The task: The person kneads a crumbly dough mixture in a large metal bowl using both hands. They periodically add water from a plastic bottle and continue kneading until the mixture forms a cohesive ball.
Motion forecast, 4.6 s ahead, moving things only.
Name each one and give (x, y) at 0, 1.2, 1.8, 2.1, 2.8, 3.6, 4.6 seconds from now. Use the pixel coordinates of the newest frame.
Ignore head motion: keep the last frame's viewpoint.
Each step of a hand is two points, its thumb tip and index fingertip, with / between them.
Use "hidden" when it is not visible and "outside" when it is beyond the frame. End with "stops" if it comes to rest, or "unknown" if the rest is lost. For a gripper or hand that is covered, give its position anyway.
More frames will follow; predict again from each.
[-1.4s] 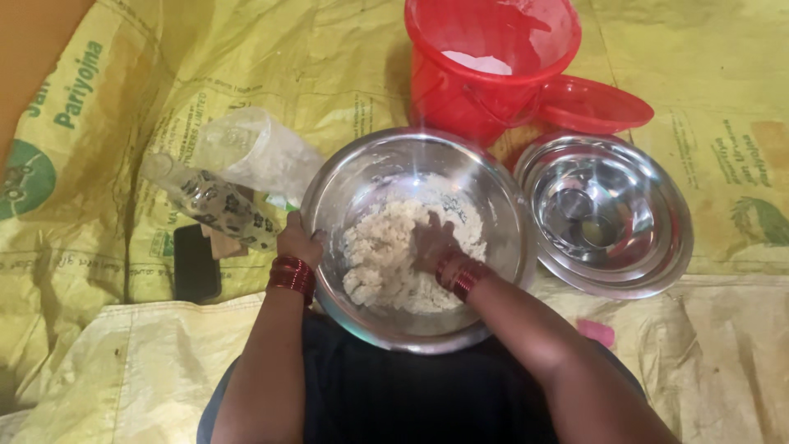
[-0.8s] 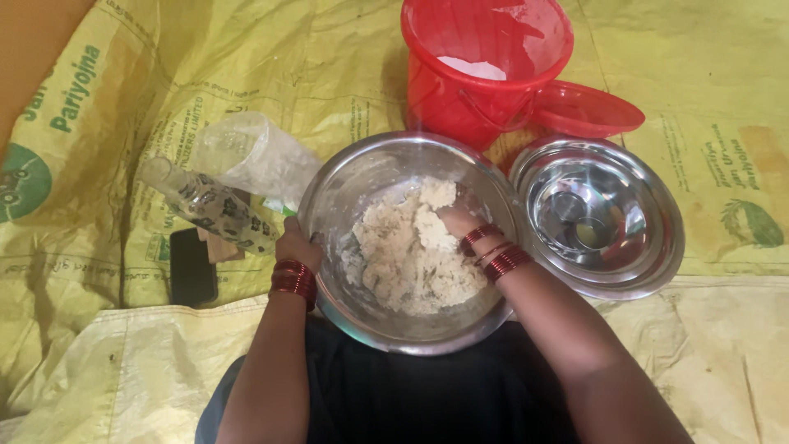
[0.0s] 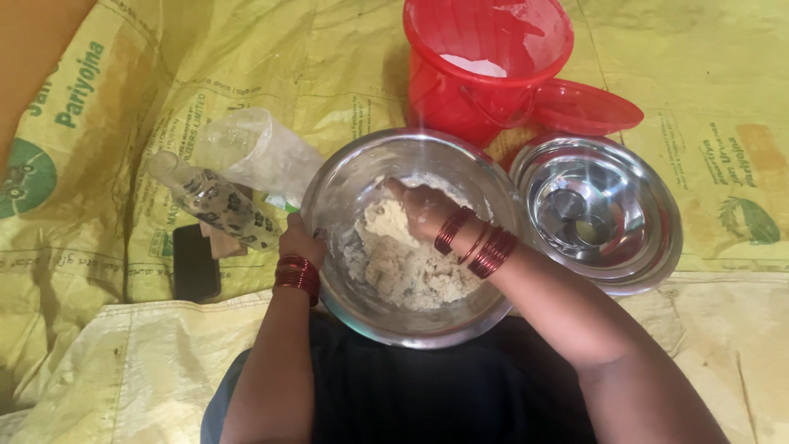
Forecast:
large steel mixing bowl: (413, 237) (422, 257) (423, 248) (415, 246) (412, 243) (416, 251) (422, 245)
crumbly dough: (409, 250) (408, 260) (412, 250) (425, 246) (412, 244) (411, 257) (418, 245)
left hand: (322, 232)/(302, 223) (329, 241)/(308, 206) (324, 236)/(303, 209) (322, 236)/(300, 211) (320, 237)/(296, 222) (323, 240)/(299, 217) (327, 243)/(305, 218)
right hand: (419, 218)/(388, 182) (387, 285)/(371, 245) (439, 214)/(441, 199) (462, 205)/(469, 198) (436, 292)/(406, 288) (424, 312)/(417, 255) (441, 244)/(456, 204)

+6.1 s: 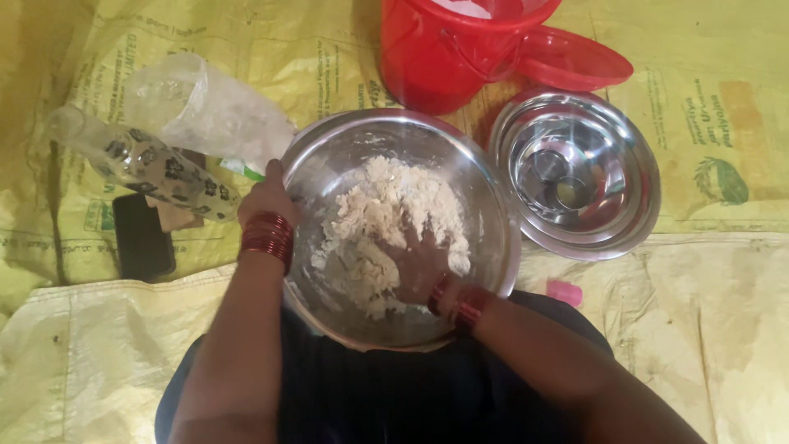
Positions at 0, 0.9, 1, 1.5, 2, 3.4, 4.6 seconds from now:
large steel mixing bowl: (399, 229) (400, 203) (402, 205) (401, 207) (406, 205) stops
crumbly dough: (392, 226) (387, 202) (390, 206) (398, 204) (389, 209) (404, 200) (416, 205)
right hand: (387, 296)/(375, 232) (408, 200)/(412, 166) (416, 204)/(415, 162) (403, 242)/(379, 222) (393, 184)/(375, 136) (344, 227)/(334, 182) (435, 174)/(446, 139)

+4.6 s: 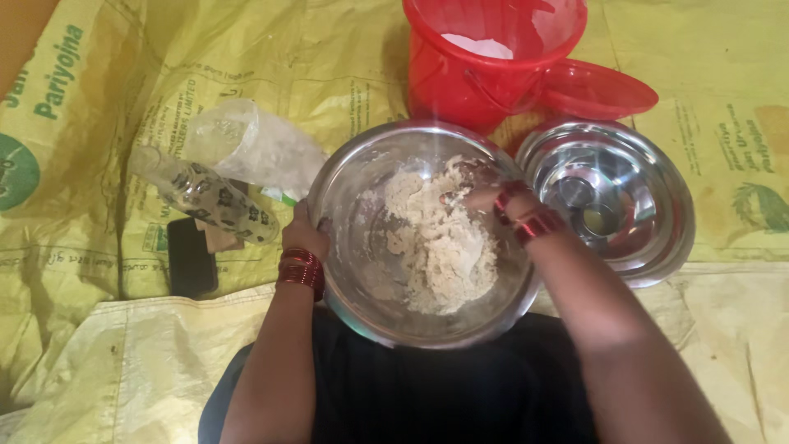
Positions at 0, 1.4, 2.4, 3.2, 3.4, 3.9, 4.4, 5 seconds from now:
crumbly dough: (438, 237) (411, 265) stops
floral-print plastic water bottle: (210, 196) (261, 187) (319, 228) (306, 216) (299, 216) (294, 219) (303, 223) (303, 221)
left hand: (327, 221)/(306, 200) (300, 195)/(250, 163) (359, 238)/(375, 205) (343, 235)/(325, 185) (338, 233)/(297, 183) (335, 232)/(292, 184) (343, 236)/(313, 188) (337, 240)/(356, 197)
right hand: (457, 206)/(467, 171) (445, 215)/(439, 209) (460, 211)/(444, 209) (413, 223)/(416, 236) (378, 199)/(367, 209) (398, 209)/(393, 223) (481, 219)/(485, 213) (421, 206)/(417, 211)

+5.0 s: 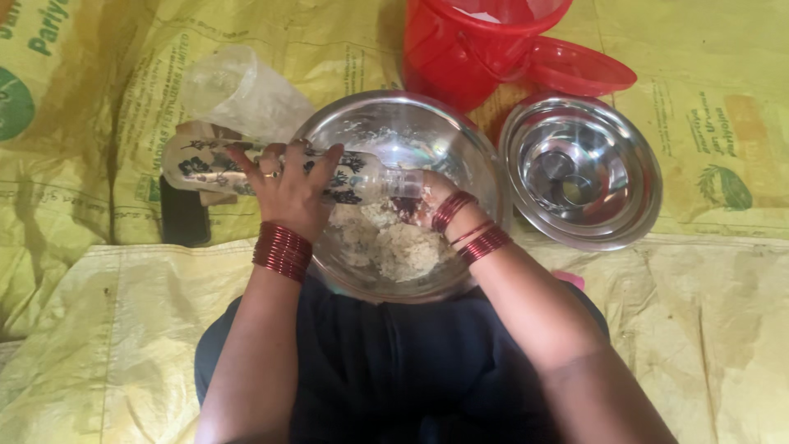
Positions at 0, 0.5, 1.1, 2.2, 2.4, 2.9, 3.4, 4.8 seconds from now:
crumbly dough: (391, 231) (391, 231) (391, 231) (384, 221) (389, 220) (386, 220) (390, 220) (390, 209)
floral-print plastic water bottle: (286, 171) (239, 157) (213, 154) (210, 145) (209, 143) (203, 145) (202, 141) (189, 144)
left hand: (319, 195)/(338, 151) (270, 169)/(307, 137) (258, 158)/(292, 136) (251, 159)/(195, 140) (252, 157)/(192, 140) (244, 156)/(168, 138) (248, 157)/(156, 139) (317, 197)/(288, 170)
right hand: (403, 173)/(399, 178) (376, 162)/(376, 169) (373, 162)/(371, 170) (380, 214)/(370, 213) (386, 181)/(380, 175) (408, 206)/(428, 187) (436, 181)/(441, 157) (404, 207)/(415, 172)

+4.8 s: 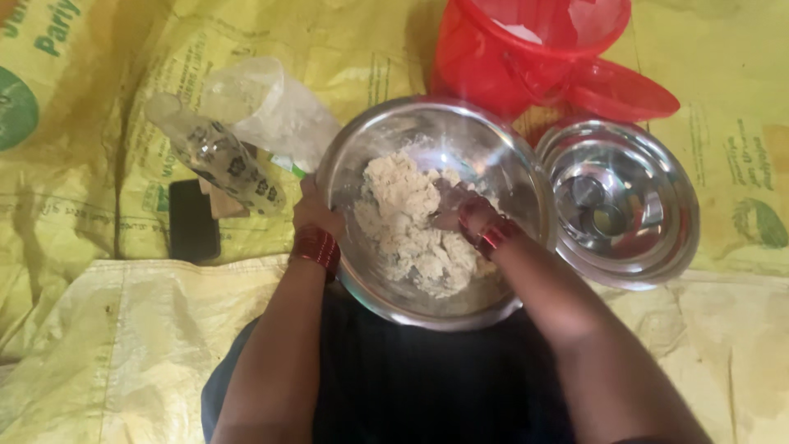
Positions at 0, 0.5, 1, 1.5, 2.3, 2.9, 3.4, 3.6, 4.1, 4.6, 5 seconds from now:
large steel mixing bowl: (435, 212) (439, 211) (443, 212) (449, 220) (449, 224) stops
crumbly dough: (417, 222) (417, 215) (418, 215) (415, 229) (437, 243) (442, 238) (434, 239) (435, 237) (436, 240) (444, 254) (444, 254)
small green and white packet: (290, 165) (290, 165) (290, 165) (290, 165) (290, 165) (295, 169) (299, 172) (300, 173) (319, 185) (414, 186) (482, 203)
left hand: (341, 206)/(312, 176) (341, 207)/(314, 171) (339, 204)/(308, 169) (346, 206)/(318, 169) (342, 207)/(321, 172) (307, 168)/(304, 165) (300, 173)/(299, 176) (296, 183)/(297, 180) (302, 181)/(294, 177) (393, 175)/(381, 169) (467, 205)/(458, 202)
right hand: (431, 219)/(442, 182) (436, 246)/(453, 198) (444, 227)/(465, 198) (391, 173)/(403, 143) (469, 272)/(463, 239) (436, 273)/(436, 211) (449, 227)/(438, 208) (447, 227)/(440, 205) (442, 247)/(441, 205) (461, 212)/(452, 204) (493, 194)/(486, 188)

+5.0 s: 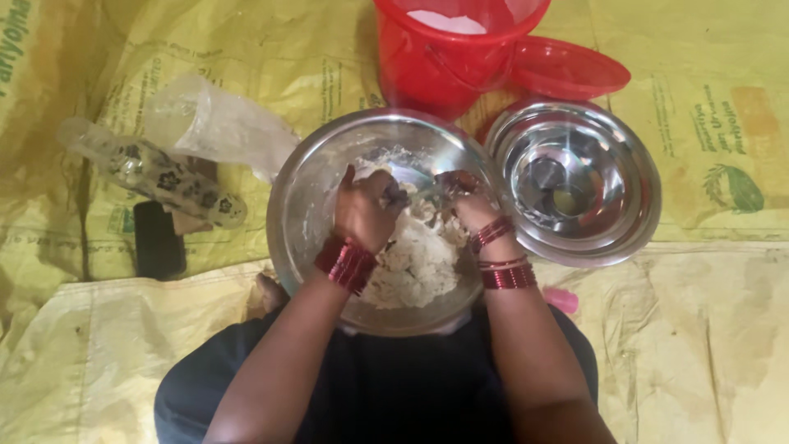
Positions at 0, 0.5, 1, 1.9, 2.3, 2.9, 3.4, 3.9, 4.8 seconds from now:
crumbly dough: (404, 250) (404, 250) (404, 250) (404, 250) (404, 250) (404, 250) (404, 250) (378, 242) (392, 240)
small green and white packet: (422, 195) (408, 208) (391, 221) (440, 226) (434, 217) (411, 203) (128, 261) (139, 243) (139, 243)
left hand: (407, 198)/(396, 196) (377, 224)/(370, 216) (358, 229)/(352, 227) (404, 235)/(404, 231) (399, 229)/(397, 225) (379, 223)/(378, 222) (90, 256)/(78, 265) (308, 211)/(271, 192) (312, 221)/(283, 205)
right hand: (446, 187)/(440, 182) (435, 202)/(438, 202) (424, 217)/(424, 217) (470, 222)/(476, 217) (471, 211)/(474, 204) (451, 203)/(454, 196) (422, 221)/(424, 201) (365, 212)/(381, 170) (366, 221)/(360, 204)

